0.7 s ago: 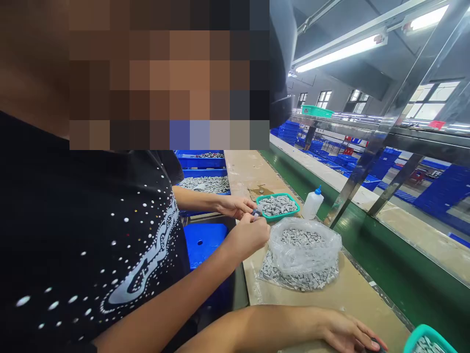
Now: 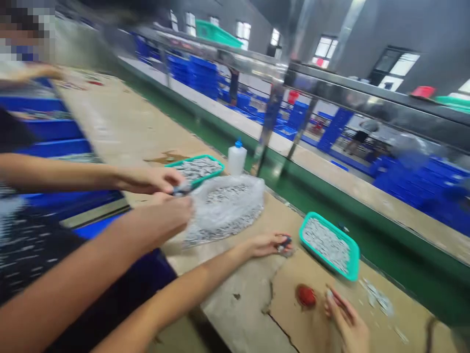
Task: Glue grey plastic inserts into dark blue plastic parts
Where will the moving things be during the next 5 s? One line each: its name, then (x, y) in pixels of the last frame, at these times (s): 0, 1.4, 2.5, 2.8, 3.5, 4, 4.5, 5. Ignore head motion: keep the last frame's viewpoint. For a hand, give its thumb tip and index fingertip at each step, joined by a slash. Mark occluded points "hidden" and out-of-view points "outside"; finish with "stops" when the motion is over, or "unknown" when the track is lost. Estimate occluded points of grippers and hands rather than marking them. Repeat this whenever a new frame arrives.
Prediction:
dark blue plastic part with grey tip: (285, 242) hidden (283, 226) (287, 226) (285, 246) (281, 244) hidden hidden
dark blue plastic part with grey tip: hidden (322, 211) (289, 234) stops
small grey plastic insert: (329, 293) (349, 294) (345, 295) (342, 296) hidden hidden hidden (349, 293)
left hand: (290, 242)/(291, 240) (326, 212)/(322, 207) (288, 219)/(291, 223) (285, 217)/(293, 220) (290, 240)/(296, 239) (288, 240)/(293, 237) unknown
right hand: (330, 303)/(329, 293) (355, 299)/(345, 287) (349, 299)/(343, 289) (345, 298)/(338, 289) (224, 165)/(214, 169) (232, 177)/(226, 173) unknown

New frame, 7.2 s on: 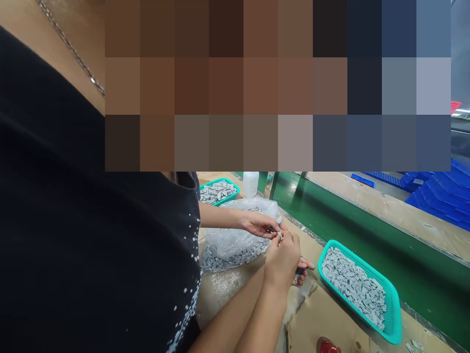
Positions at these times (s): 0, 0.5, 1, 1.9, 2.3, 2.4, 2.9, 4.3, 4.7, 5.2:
dark blue plastic part with grey tip: (299, 272) (296, 267) (299, 265) (301, 266) (299, 267) (299, 266) (308, 261) (311, 275) (315, 287) (322, 281)
left hand: (284, 243)/(292, 236) (313, 313)/(324, 325) outside outside outside outside (304, 256)/(307, 263) (317, 275)/(322, 285) (316, 281)/(329, 287) (321, 274)/(328, 280)

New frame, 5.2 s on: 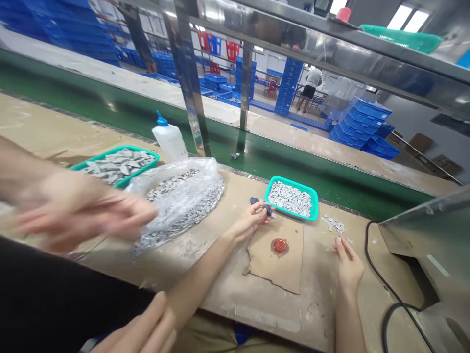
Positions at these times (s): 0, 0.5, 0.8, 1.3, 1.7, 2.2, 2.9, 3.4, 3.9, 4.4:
dark blue plastic part with grey tip: (268, 210) (264, 208) (261, 205) (283, 226) (301, 223) (306, 224) (303, 250) (304, 266) (309, 265) (304, 260)
small grey plastic insert: (339, 240) (329, 239) (303, 236) (284, 240) (281, 242) (282, 242) (286, 238) (273, 237) (271, 238) (269, 235)
left hand: (266, 206)/(273, 207) (268, 214)/(264, 200) (262, 210)/(263, 199) (261, 221)/(264, 212) (261, 222)/(264, 214) (262, 224)/(266, 216) (266, 236)/(263, 226) (269, 243)/(263, 232) stops
right hand: (336, 239)/(340, 238) (327, 239)/(329, 236) (303, 238)/(302, 233) (289, 245)/(285, 240) (288, 247)/(279, 241) (288, 248)/(279, 243) (291, 243)/(285, 236) (279, 242)/(273, 235) (277, 245)/(272, 236) (272, 249)/(265, 235)

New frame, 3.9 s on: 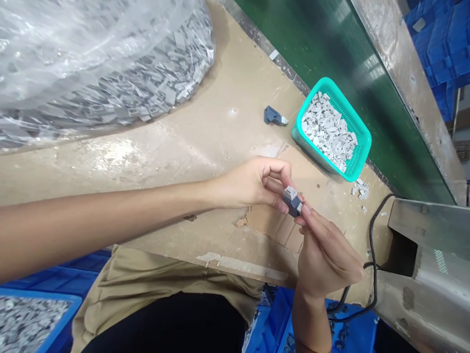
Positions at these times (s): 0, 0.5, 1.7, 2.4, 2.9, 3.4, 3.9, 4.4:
dark blue plastic part with grey tip: (292, 201) (290, 196) (246, 127) (245, 23) outside stops
dark blue plastic part with grey tip: (275, 117) (275, 117) (275, 117) (275, 117) (272, 116) (254, 132) (274, 151) (265, 156)
small grey plastic insert: hidden hidden hidden hidden hidden hidden (382, 211) (320, 211)
left hand: (298, 219)/(285, 193) (297, 216)/(285, 192) (291, 142)/(298, 118) (337, 39)/(320, 12) (286, 125)/(281, 113) (276, 156)/(257, 128) (293, 162)/(283, 140) (274, 161)/(280, 146)
right hand: (306, 220)/(305, 208) (294, 223)/(302, 211) (358, 238)/(359, 221) (352, 227)/(348, 214) (390, 220)/(387, 216) (383, 208)/(382, 210) (387, 212)/(376, 205) (321, 216)/(314, 201)

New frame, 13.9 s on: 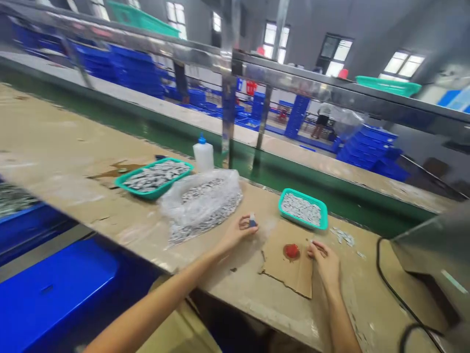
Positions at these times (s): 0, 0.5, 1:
dark blue plastic part with grey tip: (252, 222) (266, 214) (267, 216)
small grey plastic insert: (311, 241) (305, 242) (321, 244)
left hand: (259, 228)/(255, 218) (268, 219)/(271, 215) (268, 219)/(272, 215)

